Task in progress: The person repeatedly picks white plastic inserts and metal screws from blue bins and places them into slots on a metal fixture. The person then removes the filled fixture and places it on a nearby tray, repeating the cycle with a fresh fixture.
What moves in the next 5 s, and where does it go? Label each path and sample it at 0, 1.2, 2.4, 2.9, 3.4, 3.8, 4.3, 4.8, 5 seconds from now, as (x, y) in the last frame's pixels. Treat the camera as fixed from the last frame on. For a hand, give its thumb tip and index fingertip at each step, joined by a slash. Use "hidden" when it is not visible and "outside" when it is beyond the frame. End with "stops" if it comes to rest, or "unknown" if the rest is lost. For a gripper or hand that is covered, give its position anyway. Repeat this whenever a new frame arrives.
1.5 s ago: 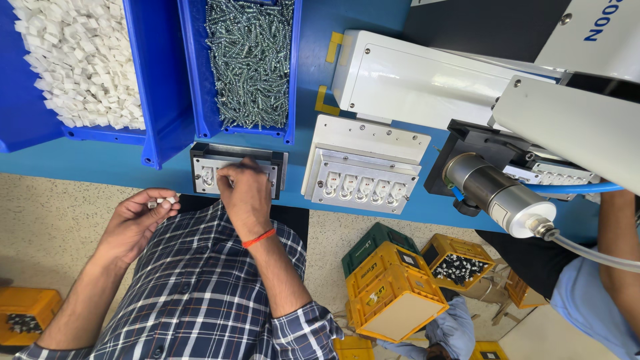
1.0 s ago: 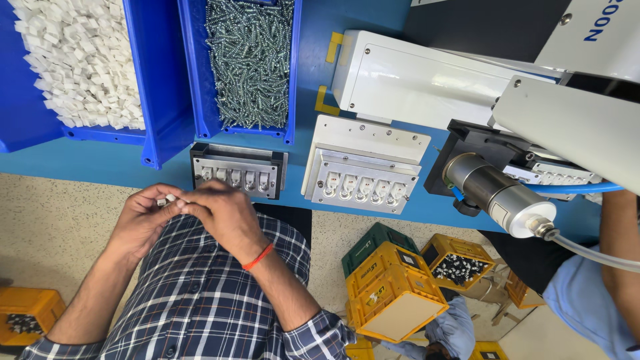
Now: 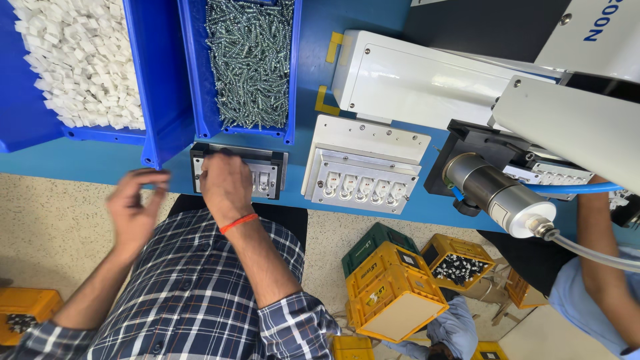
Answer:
five-slot metal fixture plate: (235, 178) (235, 178) (235, 178) (231, 200) (435, 212) hidden hidden hidden hidden
five-slot metal fixture plate: (364, 187) (364, 187) (364, 187) (364, 187) (364, 187) (385, 208) (233, 204) (236, 180) (236, 180)
five-slot metal fixture plate: hidden hidden hidden hidden hidden hidden (485, 219) (370, 204) (364, 194)
left hand: (165, 182)/(164, 176) (211, 195)/(213, 179) (176, 197)/(165, 180) (81, 196)/(93, 189) (348, 225)/(354, 190) (369, 206)/(388, 186) (244, 226)/(243, 184) (243, 196)/(247, 160) (244, 198)/(246, 160)
right hand: (206, 174)/(204, 169) (262, 187)/(261, 175) (182, 186)/(175, 169) (235, 202)/(229, 180) (428, 229)/(439, 211) (486, 216)/(498, 204) (477, 227)/(500, 209) (367, 223)/(377, 179) (361, 219)/(366, 169)

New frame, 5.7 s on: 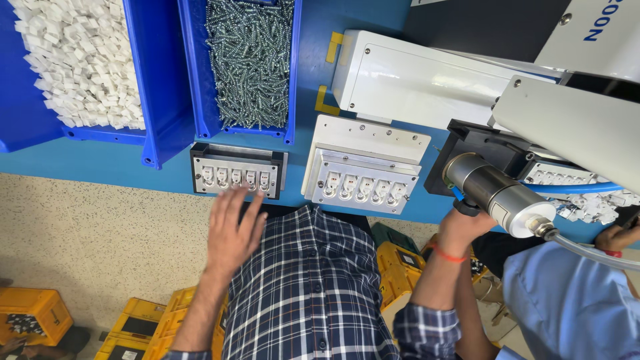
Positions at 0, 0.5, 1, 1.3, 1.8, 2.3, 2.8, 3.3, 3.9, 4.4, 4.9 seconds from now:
small bunch of metal screws: hidden hidden hidden hidden (240, 74) (233, 76) (222, 129) (215, 207) (197, 196) (190, 205) (221, 223)
left hand: (266, 214)/(258, 191) (253, 228)/(251, 216) (272, 111)/(268, 70) (260, 104)/(266, 85) (245, 86)/(248, 74) (236, 85)/(249, 81) (226, 132)/(236, 147) (217, 213)/(234, 202) (200, 202)/(209, 199) (189, 211)/(195, 200) (218, 227)/(225, 215)
right hand: (466, 177)/(490, 169) (528, 125)/(550, 113) (452, 193)/(458, 189) (393, 224)/(397, 218) (373, 225)/(374, 222) (308, 238)/(309, 233) (274, 250)/(277, 243) (225, 232)/(230, 214) (234, 227)/(241, 220) (264, 187)/(265, 181) (226, 224)/(225, 215)

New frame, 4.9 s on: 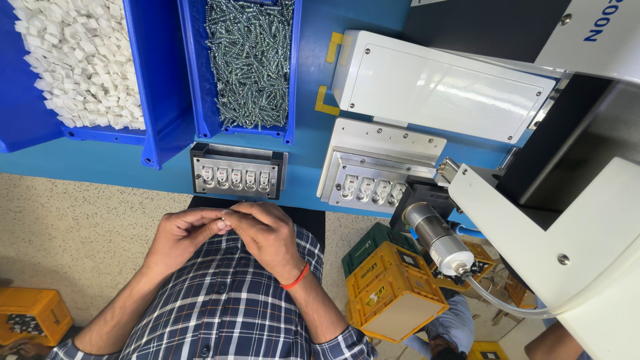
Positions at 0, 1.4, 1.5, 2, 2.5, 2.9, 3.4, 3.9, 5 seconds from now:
small bunch of metal screws: (222, 223) (214, 208) (218, 208) (203, 186) (205, 196) (210, 194) hidden hidden hidden
left hand: (219, 227)/(226, 215) (211, 213)/(210, 197) (215, 214)/(212, 197) (199, 194)/(201, 183) (201, 200)/(206, 189) (202, 197)/(207, 185) (171, 193)/(176, 187) (181, 199)/(187, 194) (193, 211)/(198, 204)
right hand: (227, 224)/(226, 215) (240, 197)/(241, 184) (226, 212)/(230, 198) (235, 201)/(235, 194) (226, 193)/(227, 182) (219, 203)/(220, 196) (220, 183)/(219, 178) (255, 110)/(255, 100) (208, 229)/(210, 216)

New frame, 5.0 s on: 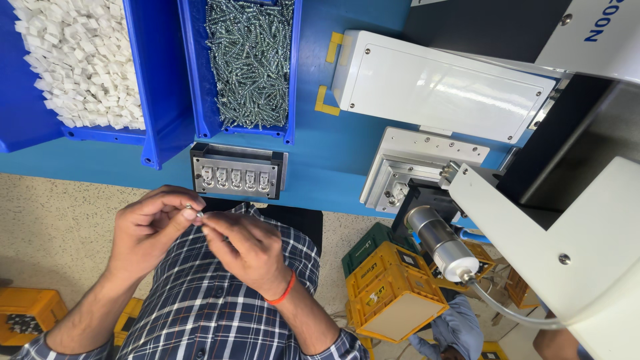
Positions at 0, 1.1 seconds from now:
left hand: (191, 212)/(197, 205) (132, 190)/(132, 191)
right hand: (206, 230)/(208, 217) (205, 185)/(203, 178)

